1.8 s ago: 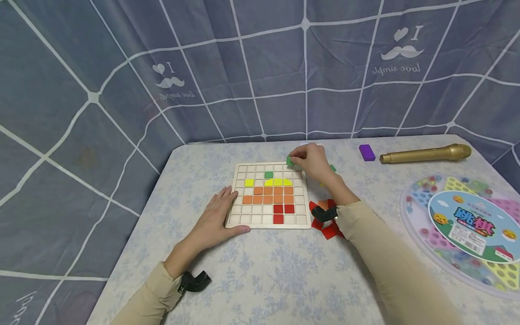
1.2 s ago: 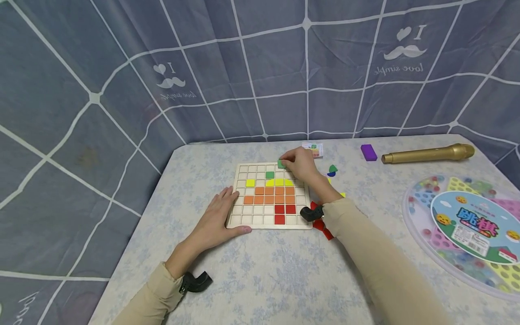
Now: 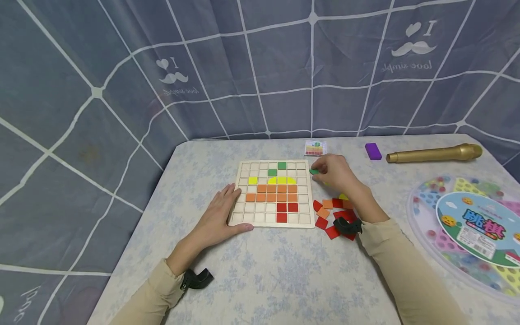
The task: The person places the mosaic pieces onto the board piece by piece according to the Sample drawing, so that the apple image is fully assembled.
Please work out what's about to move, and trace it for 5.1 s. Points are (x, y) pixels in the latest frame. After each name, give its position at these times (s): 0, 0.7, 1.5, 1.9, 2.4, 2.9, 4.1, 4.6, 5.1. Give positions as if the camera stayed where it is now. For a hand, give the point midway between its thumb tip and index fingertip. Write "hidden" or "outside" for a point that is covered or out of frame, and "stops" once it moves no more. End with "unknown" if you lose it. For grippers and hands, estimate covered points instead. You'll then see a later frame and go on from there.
green quarter-circle mosaic piece: (314, 172) (318, 173) (312, 162) (314, 159) (292, 165) (282, 172) stops
right hand: (309, 172) (312, 175) (310, 160) (311, 157) (288, 164) (278, 167) (278, 171) (277, 175) (301, 167)

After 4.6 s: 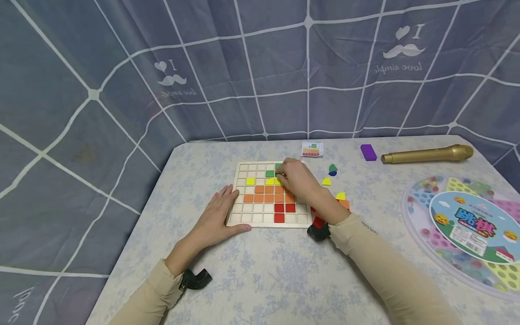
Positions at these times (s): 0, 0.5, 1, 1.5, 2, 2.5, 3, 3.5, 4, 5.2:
green quarter-circle mosaic piece: (333, 168) (333, 167) (332, 166) (332, 165) (329, 171) (304, 163) (281, 164) (271, 167) stops
right hand: (274, 175) (297, 167) (326, 164) (326, 166) (324, 166) (301, 158) (278, 160) (268, 162) (267, 165) (326, 174)

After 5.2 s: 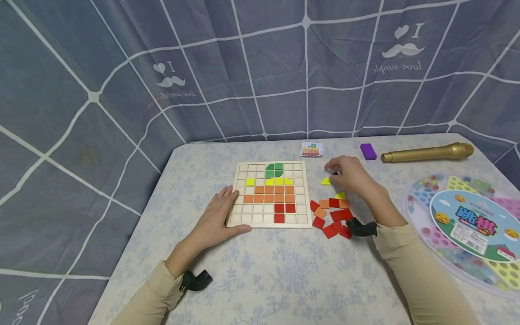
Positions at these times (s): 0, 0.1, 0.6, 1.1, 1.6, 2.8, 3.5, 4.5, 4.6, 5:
small dark blue mosaic piece: (335, 174) (334, 175) (332, 176) (330, 176) (323, 173) (260, 172) stops
right hand: (325, 174) (327, 176) (329, 178) (326, 179) (320, 175) (257, 171) (257, 173) (318, 181) stops

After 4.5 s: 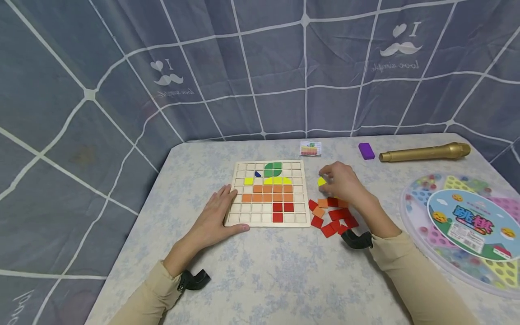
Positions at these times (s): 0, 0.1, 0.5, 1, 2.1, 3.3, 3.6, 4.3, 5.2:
yellow mosaic piece: (322, 181) (322, 182) (321, 181) (322, 182) (306, 176) (259, 180) stops
right hand: (317, 180) (318, 182) (319, 183) (318, 184) (303, 177) (253, 176) (250, 177) (252, 180) (276, 187)

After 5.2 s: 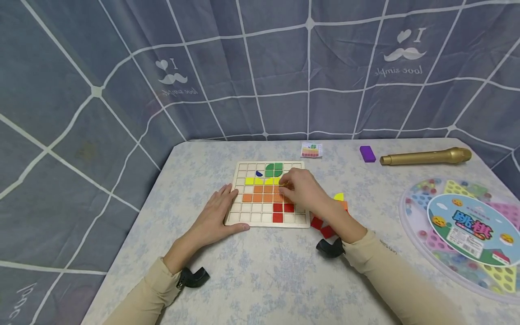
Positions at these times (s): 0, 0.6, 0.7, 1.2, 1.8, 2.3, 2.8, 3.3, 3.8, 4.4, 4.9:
orange square mosaic piece: (322, 204) (322, 204) (321, 204) (322, 203) (321, 197) (280, 192) (256, 191) (247, 189) stops
right hand: (277, 188) (317, 198) (318, 199) (320, 205) (318, 200) (277, 194) (251, 191) (243, 191) (252, 192) (293, 197) (308, 205)

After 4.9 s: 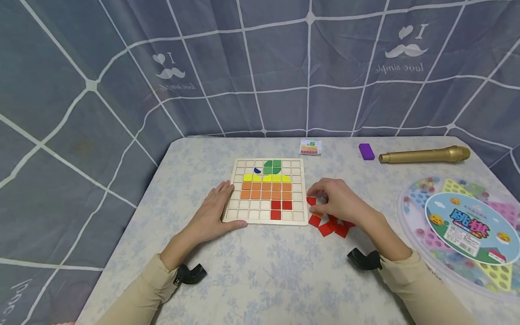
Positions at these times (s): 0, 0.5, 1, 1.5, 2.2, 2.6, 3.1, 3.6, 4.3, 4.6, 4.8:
red quarter-circle mosaic piece: (311, 200) (311, 199) (304, 195) (290, 210) (285, 215) stops
red square mosaic piece: (331, 202) (331, 202) (331, 202) (331, 202) (331, 202) (330, 203) (329, 203) (329, 200) (298, 199) (282, 201) (273, 201)
right hand: (307, 203) (307, 203) (299, 200) (286, 209) (282, 214) (304, 202) (320, 199) (327, 203) (294, 203) (276, 204) (269, 203)

